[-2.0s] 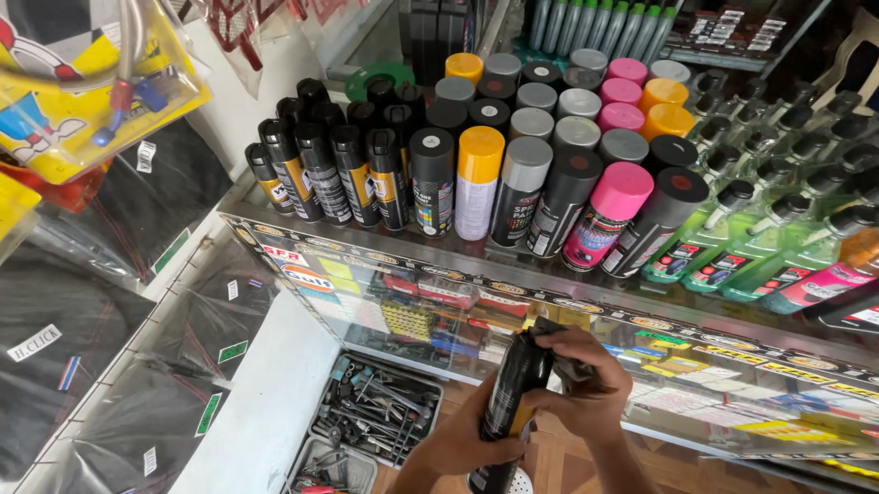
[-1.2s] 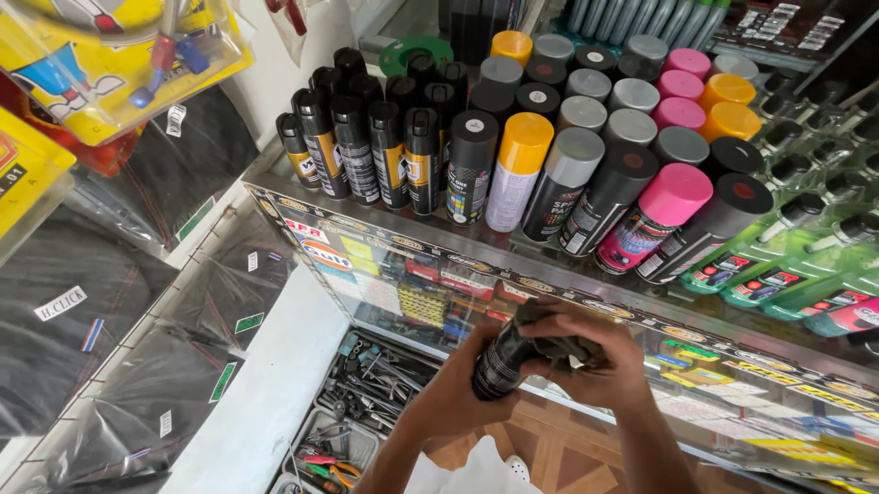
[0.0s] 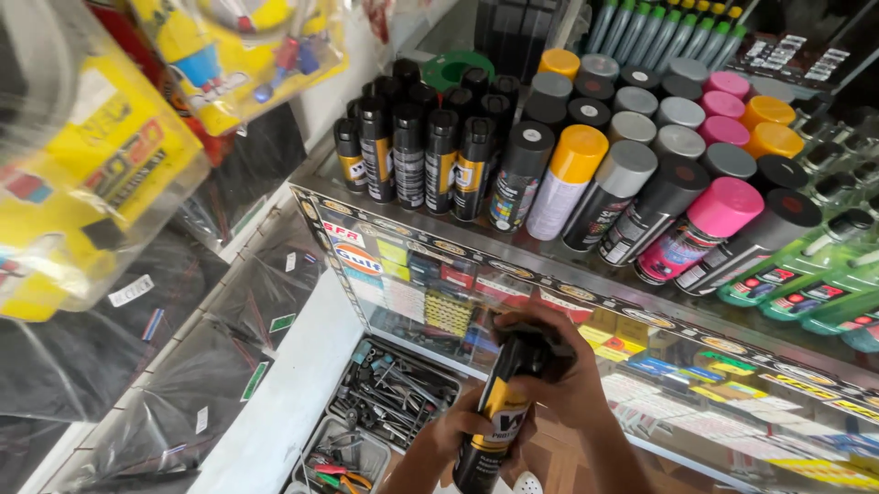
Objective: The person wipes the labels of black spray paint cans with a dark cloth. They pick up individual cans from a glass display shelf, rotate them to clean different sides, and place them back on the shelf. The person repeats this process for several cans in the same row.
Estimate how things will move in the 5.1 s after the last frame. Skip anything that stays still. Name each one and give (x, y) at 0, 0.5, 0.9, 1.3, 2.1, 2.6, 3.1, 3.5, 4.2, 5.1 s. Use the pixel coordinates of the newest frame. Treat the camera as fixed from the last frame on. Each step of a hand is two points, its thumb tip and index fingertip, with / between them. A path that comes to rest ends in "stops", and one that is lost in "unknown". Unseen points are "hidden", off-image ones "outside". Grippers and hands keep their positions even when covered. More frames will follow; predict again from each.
black and yellow spray can: (500, 409) (456, 394) (458, 363) (488, 326) outside outside (460, 25) (461, 48) (454, 63) hidden
dark cloth: (538, 340) (507, 334) (506, 328) (524, 292) outside outside outside (465, 35) (460, 55) hidden
left hand: (484, 430)/(526, 411) (445, 413)/(483, 392) (455, 376)/(476, 343) (482, 367)/(489, 319) outside (478, 31)/outside (466, 54)/(443, 7) (451, 49)/(441, 7) (443, 62)/(449, 39) (440, 208)/(401, 183)
right hand: (510, 393)/(525, 310) (470, 374)/(491, 310) (479, 348)/(502, 298) (496, 305)/(523, 257) outside outside (491, 19)/outside (486, 57)/(454, 41) (480, 68)/(460, 61) (444, 149)/(451, 112)

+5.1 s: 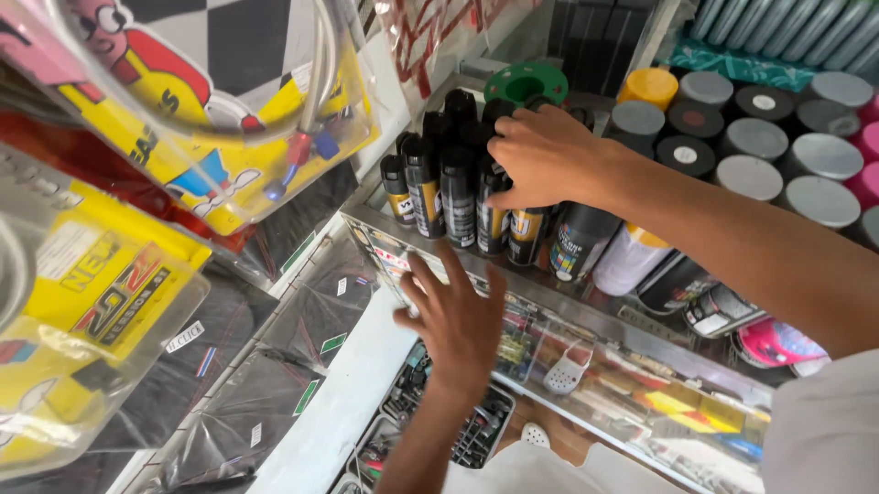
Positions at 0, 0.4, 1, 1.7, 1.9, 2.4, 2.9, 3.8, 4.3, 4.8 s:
black and yellow spray can: (492, 209) (487, 214) (489, 306) (401, 406) (299, 481) (487, 420) (570, 480) (559, 428) (622, 452) (643, 430)
dark cloth: hidden hidden (531, 313) outside outside outside outside (582, 483) (709, 486) (725, 472)
left hand: (486, 270)/(441, 241) (537, 379)/(491, 327) (516, 394)/(457, 301) (404, 454)/(413, 415) (362, 482)/(362, 442) (506, 466)/(504, 438) outside/(587, 490) (527, 477)/(563, 464) outside/(634, 456) (663, 493)/(650, 426)
right hand: (493, 200)/(505, 153) (484, 214)/(503, 180) (490, 348)/(506, 294) outside outside outside outside outside outside/(686, 464) outside/(712, 458)

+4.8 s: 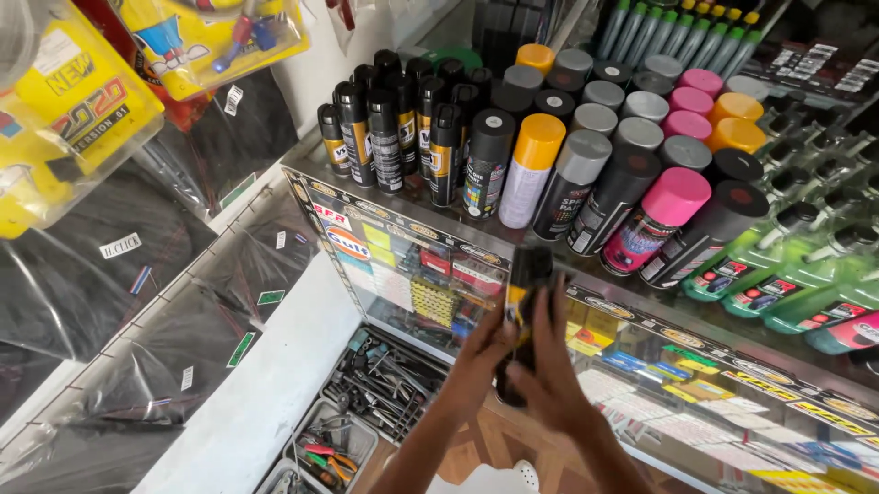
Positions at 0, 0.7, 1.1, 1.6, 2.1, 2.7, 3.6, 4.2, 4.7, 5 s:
black and yellow spray can: (522, 322) (535, 350) (502, 323) (511, 333) (530, 347) (532, 337) (495, 312) (507, 318) (517, 333) (483, 315)
dark cloth: (547, 295) (559, 277) (510, 369) (527, 320) (550, 271) (550, 265) (512, 307) (520, 297) (538, 260) (503, 364)
left hand: (513, 329)/(513, 295) (522, 351)/(522, 328) (499, 332)/(504, 315) (491, 334)/(506, 320) (511, 342)/(519, 326) (513, 321)/(535, 326) (481, 302)/(482, 286) (488, 314)/(490, 293) (493, 323)/(504, 306) (479, 316)/(474, 287)
right hand: (510, 365)/(539, 289) (536, 343)/(568, 271) (473, 440)/(503, 372) (493, 401)/(514, 334) (520, 337)/(559, 262) (529, 336)/(557, 262) (485, 391)/(502, 318) (495, 384)/(513, 306) (518, 340)/(529, 265) (486, 441)/(490, 369)

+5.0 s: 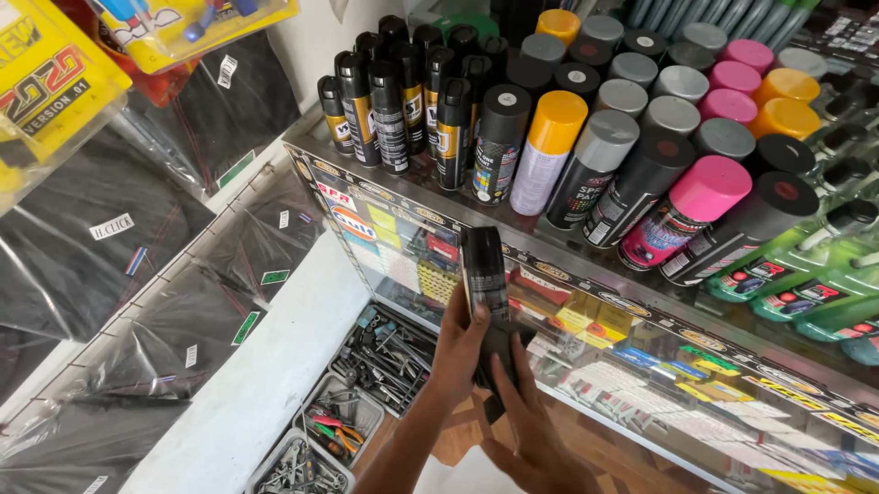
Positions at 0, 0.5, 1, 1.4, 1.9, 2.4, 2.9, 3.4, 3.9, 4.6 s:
black and yellow spray can: (488, 305) (470, 281) (465, 275) (468, 275) (530, 311) (514, 332) (516, 346) (515, 365) (506, 331) (445, 297)
dark cloth: (505, 360) (509, 326) (524, 358) (506, 371) (572, 278) (539, 269) (553, 300) (527, 301) (542, 279) (483, 302)
left hand: (482, 307)/(480, 274) (487, 278)/(481, 268) (509, 287)/(475, 260) (510, 286)/(480, 257) (540, 349)/(534, 282) (527, 366)/(523, 298) (530, 396)/(530, 336) (525, 410)/(534, 357) (514, 368)/(486, 305) (452, 337)/(421, 281)
right hand: (483, 439)/(491, 362) (490, 387)/(513, 311) (562, 396)/(556, 418) (555, 387)/(500, 339) (558, 331)/(577, 261) (525, 312)/(542, 257) (536, 356)/(561, 313) (522, 338)/(531, 304) (526, 309)/(535, 290) (482, 324)/(479, 316)

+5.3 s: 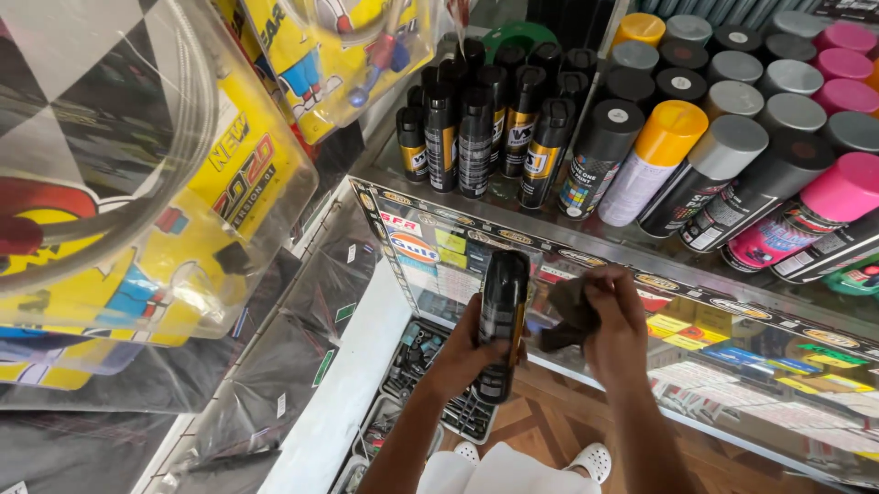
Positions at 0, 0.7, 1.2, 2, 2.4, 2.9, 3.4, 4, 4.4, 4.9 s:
black and yellow spray can: (500, 325) (515, 162) (506, 159) (505, 141) stops
black and yellow spray can: hidden hidden hidden hidden (527, 71) (530, 72) (532, 56) (581, 202) (617, 312) (628, 415)
dark cloth: (569, 313) (542, 117) (528, 112) (547, 60) (557, 30) (550, 29) (544, 29) (620, 172) (681, 288) outside
left hand: (509, 343)/(510, 306) (527, 205)/(492, 159) (511, 192)/(483, 170) (504, 181)/(482, 169) (505, 182)/(484, 173) (506, 186)/(482, 176) (506, 194)/(483, 182) (605, 203)/(528, 135) (597, 366)/(578, 316) (649, 453)/(643, 415)
right hand: (589, 286)/(590, 278) (528, 173)/(521, 116) (529, 152)/(507, 108) (522, 130)/(511, 91) (547, 54)/(533, 27) (534, 91)/(527, 52) (542, 62)/(536, 12) unknown

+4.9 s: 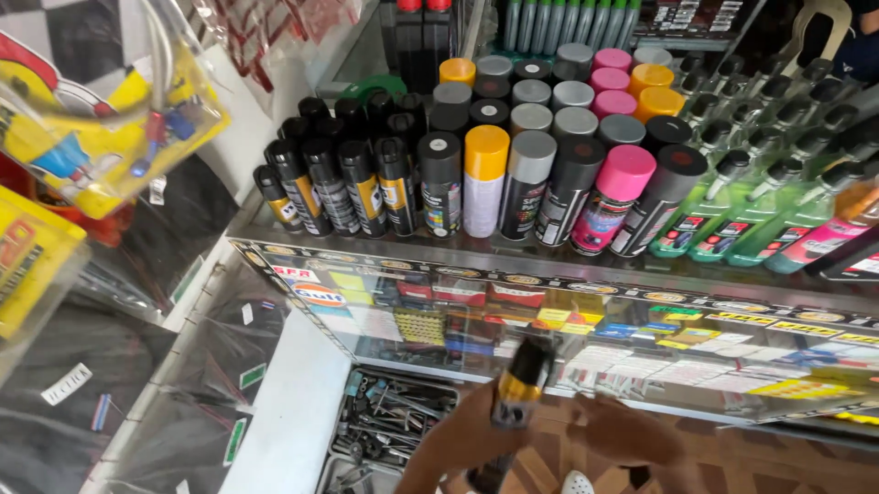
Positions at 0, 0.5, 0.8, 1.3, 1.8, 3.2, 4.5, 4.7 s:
black and yellow spray can: (511, 409) (581, 329) (598, 352) (563, 343) (538, 331) (536, 345) (552, 347) (580, 362)
dark cloth: (637, 473) (595, 293) (616, 321) (578, 361) (553, 384) (563, 380) (572, 372) (607, 285)
left hand: (524, 440)/(522, 406) (580, 338)/(572, 309) (585, 354)/(580, 321) (561, 346)/(545, 307) (530, 339)/(521, 311) (536, 351)/(517, 320) (553, 347)/(536, 318) (573, 355)/(572, 328)
right hand: (578, 433)/(585, 407) (591, 390)/(588, 337) (600, 417)/(603, 348) (569, 453)/(569, 387) (554, 472)/(546, 399) (556, 450)/(556, 386) (563, 450)/(562, 381) (585, 368)/(594, 301)

